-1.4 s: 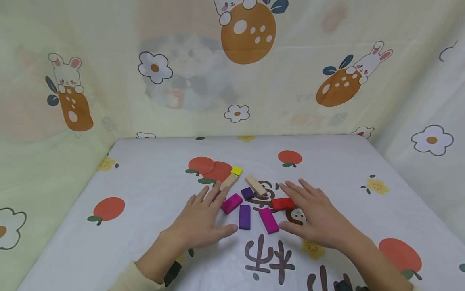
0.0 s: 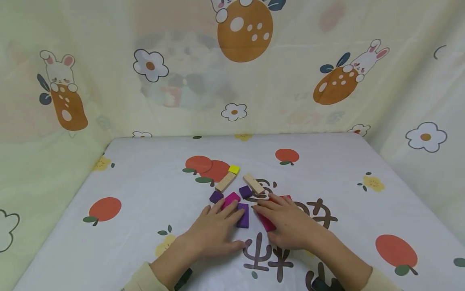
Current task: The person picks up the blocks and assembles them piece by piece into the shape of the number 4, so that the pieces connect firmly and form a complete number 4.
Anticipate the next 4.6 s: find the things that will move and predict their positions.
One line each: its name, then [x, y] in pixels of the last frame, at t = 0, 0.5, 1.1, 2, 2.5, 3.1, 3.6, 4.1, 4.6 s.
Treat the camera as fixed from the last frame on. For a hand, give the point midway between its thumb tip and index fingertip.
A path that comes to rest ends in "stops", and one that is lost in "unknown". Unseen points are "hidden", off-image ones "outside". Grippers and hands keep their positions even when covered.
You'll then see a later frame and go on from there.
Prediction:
magenta rectangular block: [265, 220] [266, 220] [261, 230] [247, 255] stops
left hand: [252, 224] [251, 225] [250, 224] [249, 224] [249, 223] [249, 223] [250, 224] [249, 232] [252, 243]
right hand: [268, 217] [268, 217] [261, 229] [247, 252] [248, 255] [248, 254] [248, 253] [257, 233] [262, 216]

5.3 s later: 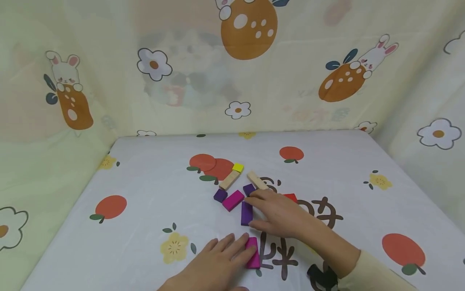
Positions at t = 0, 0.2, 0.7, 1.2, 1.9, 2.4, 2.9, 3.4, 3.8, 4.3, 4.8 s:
long purple block: [247, 213] [247, 213] [246, 214] [248, 216] [250, 224] stops
left hand: [261, 266] [263, 273] [264, 275] [264, 274] [262, 275] stops
right hand: [255, 211] [252, 212] [251, 213] [252, 214] [254, 225] [253, 226] [253, 227] [254, 228] [254, 228] [254, 228] [254, 217]

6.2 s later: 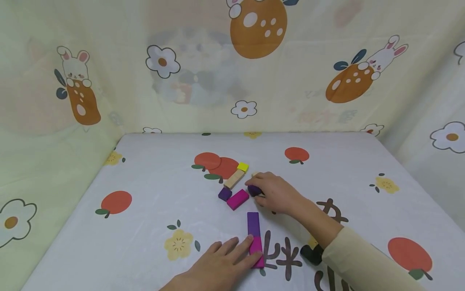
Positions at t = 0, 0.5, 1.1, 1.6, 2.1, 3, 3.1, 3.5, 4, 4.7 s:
small dark purple cube: [254, 191] [255, 191] [255, 192] [254, 202] [252, 204] stops
right hand: [258, 190] [260, 189] [261, 191] [259, 201] [258, 205] [257, 207] [257, 207] [256, 208] [257, 210] [260, 206]

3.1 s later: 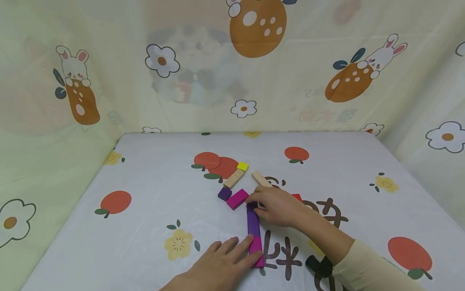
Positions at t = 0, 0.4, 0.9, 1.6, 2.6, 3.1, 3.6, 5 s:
red rectangular block: [296, 196] [296, 196] [296, 196] [296, 196] [286, 201] [278, 201] [269, 204] [265, 207]
left hand: [265, 275] [266, 275] [266, 269] [263, 235] unknown
right hand: [257, 206] [256, 208] [257, 209] [260, 205] [286, 198] [280, 200] [271, 203] [266, 206]

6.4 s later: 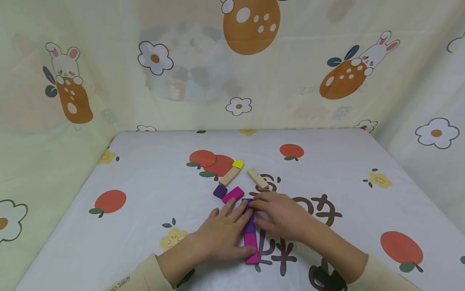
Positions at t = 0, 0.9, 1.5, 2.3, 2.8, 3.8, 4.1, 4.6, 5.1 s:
left hand: [262, 227] [262, 227] [253, 213] [244, 195] [241, 196] [238, 197] [236, 198] [235, 201] [235, 203]

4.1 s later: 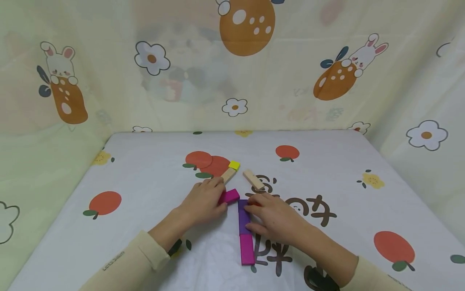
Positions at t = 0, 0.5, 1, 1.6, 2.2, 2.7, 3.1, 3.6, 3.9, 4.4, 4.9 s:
left hand: [232, 198] [231, 202] [232, 204] [232, 204] [233, 205] [239, 205] [247, 215] [254, 227] stops

